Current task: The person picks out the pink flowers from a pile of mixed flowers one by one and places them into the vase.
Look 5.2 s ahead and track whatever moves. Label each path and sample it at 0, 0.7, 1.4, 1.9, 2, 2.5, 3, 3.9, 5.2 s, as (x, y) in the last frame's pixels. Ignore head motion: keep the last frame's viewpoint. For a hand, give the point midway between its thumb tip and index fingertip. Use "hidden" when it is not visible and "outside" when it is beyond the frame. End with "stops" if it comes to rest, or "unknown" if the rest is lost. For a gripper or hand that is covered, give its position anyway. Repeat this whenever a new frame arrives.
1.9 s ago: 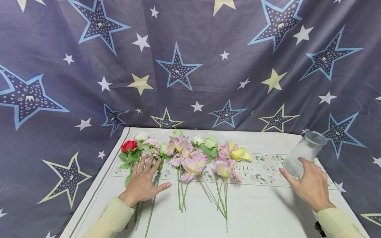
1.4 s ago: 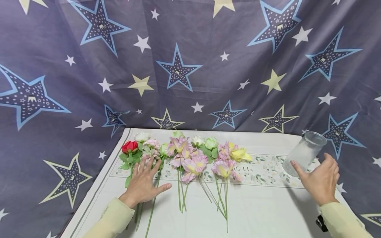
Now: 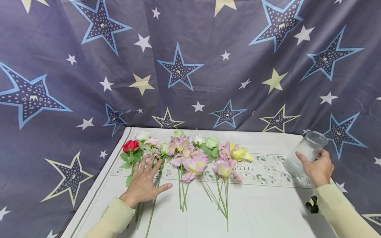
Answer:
clear frosted glass vase: (305, 152) (299, 152) (283, 155) (272, 157) stops
right hand: (304, 151) (296, 151) (279, 153) (268, 155) (267, 155) (266, 156) (268, 156) (266, 163) (237, 174)

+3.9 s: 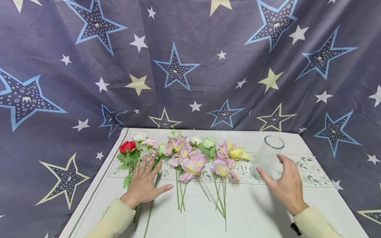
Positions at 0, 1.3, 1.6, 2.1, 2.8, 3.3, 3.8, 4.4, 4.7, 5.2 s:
light pink peony stem with two blooms and a bud: (149, 151) (149, 151) (149, 151) (149, 151) (149, 151) (149, 151) (149, 154) (147, 148) (146, 143) (151, 137)
right hand: (263, 162) (235, 173) (233, 174) unknown

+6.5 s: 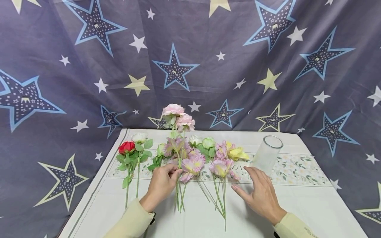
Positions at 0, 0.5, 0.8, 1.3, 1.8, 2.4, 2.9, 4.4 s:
light pink peony stem with two blooms and a bud: (177, 130) (186, 128) (188, 128) (199, 127) (206, 127) (207, 128) (211, 131) (217, 129)
left hand: (177, 171) (186, 170) (191, 169) (199, 167) (204, 167) (210, 169) stops
right hand: (233, 176) (230, 175) (227, 176) (224, 175) (219, 175) (212, 177) (212, 178) (219, 174)

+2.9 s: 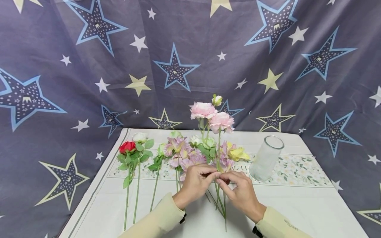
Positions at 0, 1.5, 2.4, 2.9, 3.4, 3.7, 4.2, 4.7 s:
light pink peony stem with two blooms and a bud: (211, 131) (218, 129) (244, 118) (261, 111) (276, 99) (288, 91) (304, 77) (307, 76)
left hand: (215, 172) (212, 172) (196, 173) (189, 175) (186, 174) (184, 175) stops
right hand: (212, 178) (220, 174) (235, 162) (246, 155) (258, 145) (265, 139) (275, 129) (279, 124)

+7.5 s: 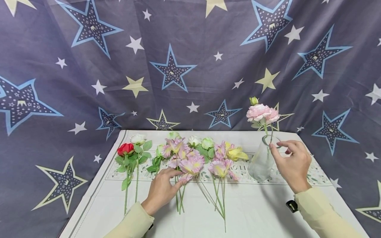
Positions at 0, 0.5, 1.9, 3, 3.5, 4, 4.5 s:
pink-lilac iris with yellow center: (173, 148) (173, 148) (173, 148) (173, 148) (172, 148) (170, 145) (171, 138)
left hand: (180, 176) (176, 175) (172, 167) (172, 169) (170, 169) (169, 165) (171, 159)
right hand: (269, 144) (261, 149) (244, 169) (242, 175) stops

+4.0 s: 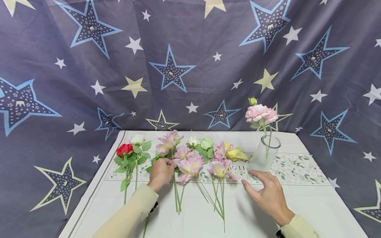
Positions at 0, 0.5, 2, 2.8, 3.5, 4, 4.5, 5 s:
pink-lilac iris with yellow center: (169, 145) (170, 138) (189, 133) (197, 135) (207, 138) (214, 140) (218, 143) (218, 144)
left hand: (169, 166) (170, 159) (189, 156) (200, 159) (208, 163) (213, 166) (214, 168) (215, 169)
right hand: (241, 175) (240, 174) (236, 172) (228, 170) (219, 171) (215, 175) stops

